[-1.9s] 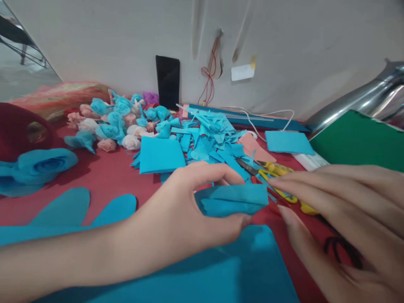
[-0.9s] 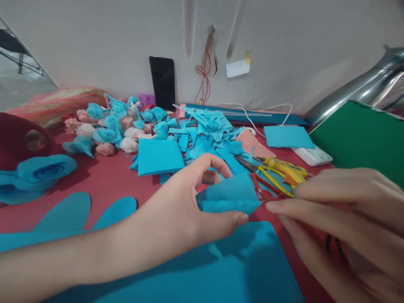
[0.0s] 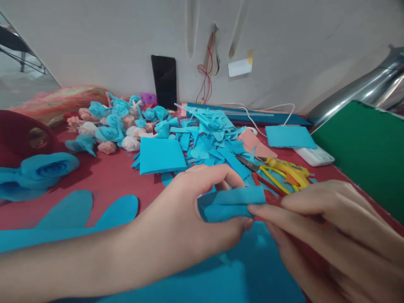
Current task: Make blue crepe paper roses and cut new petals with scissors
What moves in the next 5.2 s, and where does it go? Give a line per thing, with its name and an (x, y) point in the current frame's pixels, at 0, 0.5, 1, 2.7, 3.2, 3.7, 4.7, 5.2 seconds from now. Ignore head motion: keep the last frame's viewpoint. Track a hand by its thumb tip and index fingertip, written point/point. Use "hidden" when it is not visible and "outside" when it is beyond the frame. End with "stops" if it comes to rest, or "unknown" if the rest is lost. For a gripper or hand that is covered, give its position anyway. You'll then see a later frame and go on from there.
blue crepe paper rose: (231, 205) (232, 202) (232, 201) (224, 239) (228, 242) (244, 219) (240, 158) (243, 161)
left hand: (248, 217)/(243, 209) (254, 218)/(240, 197) (254, 219)/(240, 195) (257, 231)/(232, 211) (238, 192)/(238, 210) (230, 180)/(224, 196) (217, 155)/(211, 155) (225, 190)/(215, 188)
right hand: (279, 227)/(259, 219) (287, 218)/(276, 206) (299, 196)/(276, 187) unknown

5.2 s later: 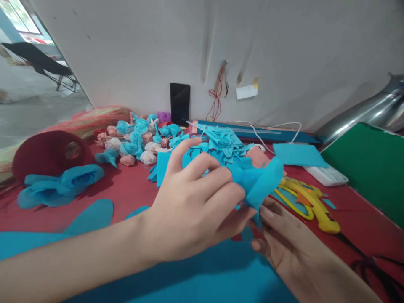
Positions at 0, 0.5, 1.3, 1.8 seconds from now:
blue crepe paper rose: (256, 182) (257, 186) (256, 188) (254, 202)
left hand: (241, 207)/(231, 205) (247, 199)/(226, 198) (235, 197)/(226, 199) (261, 212)/(253, 200)

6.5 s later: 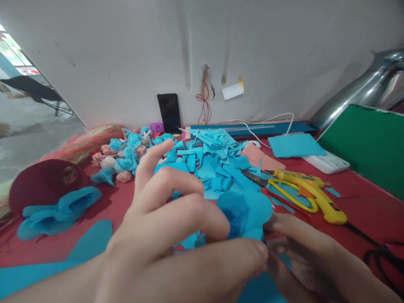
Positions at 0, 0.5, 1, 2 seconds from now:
blue crepe paper rose: (245, 215) (249, 220) (242, 207) (240, 209)

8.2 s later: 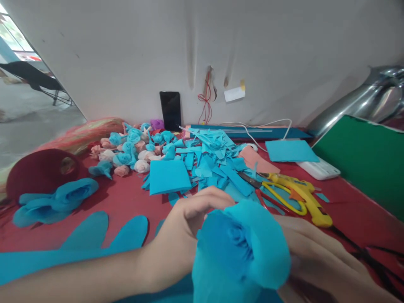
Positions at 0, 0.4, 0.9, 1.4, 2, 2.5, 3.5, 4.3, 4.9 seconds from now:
blue crepe paper rose: (239, 248) (222, 227) (224, 234) (223, 219) (222, 215) (221, 201) (239, 223) (237, 222) (242, 228)
left hand: (250, 253)/(246, 231) (245, 233)/(233, 224) (243, 249)/(235, 243) (237, 272)/(229, 236) (242, 249)/(232, 228) (240, 220)/(238, 218) unknown

